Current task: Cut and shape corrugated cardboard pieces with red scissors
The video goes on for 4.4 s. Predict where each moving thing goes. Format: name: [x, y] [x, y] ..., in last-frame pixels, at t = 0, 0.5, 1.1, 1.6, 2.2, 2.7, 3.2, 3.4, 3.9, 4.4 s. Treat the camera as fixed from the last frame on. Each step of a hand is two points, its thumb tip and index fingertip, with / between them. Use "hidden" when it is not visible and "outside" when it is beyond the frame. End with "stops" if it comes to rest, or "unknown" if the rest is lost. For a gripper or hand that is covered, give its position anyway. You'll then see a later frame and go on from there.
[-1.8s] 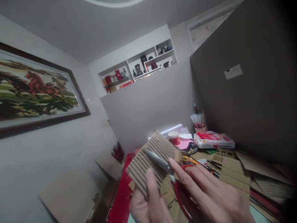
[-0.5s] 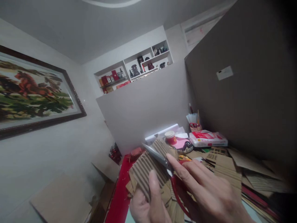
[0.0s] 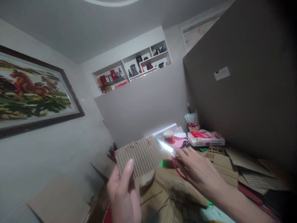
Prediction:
red-handled scissors: [174, 154] hidden hidden hidden hidden [205, 171] stops
ribbed corrugated cardboard piece: [138, 157] [158, 168] [171, 175] [173, 176] [167, 176] [169, 177] [170, 179] [168, 176] [171, 179] [168, 177]
left hand: [131, 157]/[130, 152] [150, 159]/[146, 150] [170, 167]/[162, 158] [170, 168]/[161, 158] [167, 168]/[159, 158] [167, 168]/[159, 158] [166, 167]/[158, 158] [163, 166]/[156, 158] [161, 165]/[154, 157] [166, 167]/[158, 158]

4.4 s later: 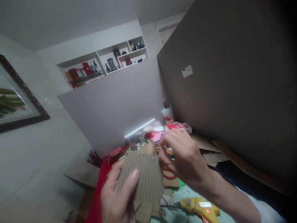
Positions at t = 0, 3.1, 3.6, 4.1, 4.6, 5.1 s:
ribbed corrugated cardboard piece: [141, 176] [122, 185] [143, 185] [145, 164] [138, 177] [148, 201]
right hand: [163, 145]/[163, 155] [154, 161]/[153, 172] [148, 156]/[148, 158] [152, 146]/[157, 143] [144, 174]/[140, 164] [145, 215]/[152, 175]

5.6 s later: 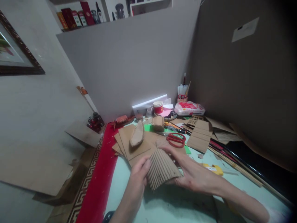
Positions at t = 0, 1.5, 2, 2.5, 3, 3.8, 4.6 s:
ribbed corrugated cardboard piece: [161, 168] [175, 140] [171, 157] [179, 199] [164, 208] [163, 203] [164, 204]
cardboard boat hull: [137, 134] [129, 144] [164, 213] outside outside stops
left hand: [151, 159]/[157, 156] [119, 129]/[117, 129] [158, 170]/[155, 169] [144, 194]/[146, 180] outside/[155, 219] [153, 222]/[157, 220] outside/[158, 213]
right hand: [165, 184]/[158, 147] [177, 146]/[176, 131] [177, 170]/[171, 145] [191, 216]/[176, 175] outside/[161, 185] [176, 217]/[163, 175] [179, 222]/[167, 177]

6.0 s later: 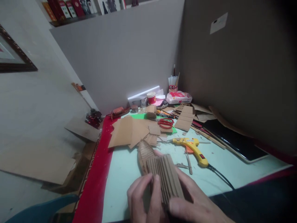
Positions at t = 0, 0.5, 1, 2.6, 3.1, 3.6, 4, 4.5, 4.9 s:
red-handled scissors: [164, 123] [164, 123] [164, 123] [164, 123] [171, 118] [178, 113] [184, 109] [177, 111] [178, 112]
ribbed corrugated cardboard piece: [164, 178] [164, 175] [160, 184] [184, 168] [178, 139] [165, 115] [161, 112] [168, 110] [167, 110]
right hand: [170, 197]/[154, 156] [168, 173]/[159, 165] [165, 172]/[165, 172] [185, 149]/[179, 165] unknown

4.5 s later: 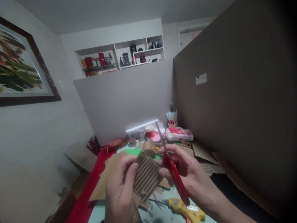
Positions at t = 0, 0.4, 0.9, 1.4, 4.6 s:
red-handled scissors: [169, 162] [171, 163] [170, 159] [168, 178] [171, 181]
ribbed corrugated cardboard piece: [147, 176] [148, 174] [140, 172] [134, 169] [146, 175]
left hand: [137, 162]/[139, 156] [141, 161]/[144, 158] [134, 161]/[132, 157] [129, 159]/[125, 156] [145, 162]/[137, 160]
right hand: [155, 174]/[159, 153] [155, 171]/[161, 153] [161, 170]/[159, 154] [174, 209]/[158, 169] [163, 187]/[170, 190]

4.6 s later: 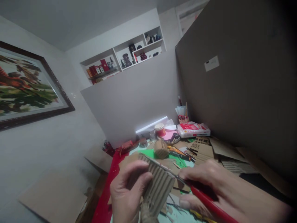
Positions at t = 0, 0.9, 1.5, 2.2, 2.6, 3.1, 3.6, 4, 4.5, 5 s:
red-handled scissors: [188, 185] [190, 186] [187, 166] [185, 166] [185, 176] [186, 191] [187, 190] [187, 191] [188, 194] [189, 196]
ribbed corrugated cardboard piece: [157, 185] [164, 187] [180, 214] [160, 190] [139, 188] [144, 193] [144, 193] [144, 191] [149, 195] [155, 198]
left hand: [153, 169]/[146, 166] [163, 173]/[155, 170] [180, 200]/[163, 159] [158, 170]/[160, 171] [138, 168]/[138, 174] [143, 173]/[145, 181] [145, 174]/[147, 175] [146, 173]/[148, 174] [152, 174]/[154, 179] [157, 177]/[158, 182]
right hand: [179, 198]/[188, 200] [168, 200]/[176, 206] [173, 190]/[173, 170] [165, 180]/[170, 163] unknown

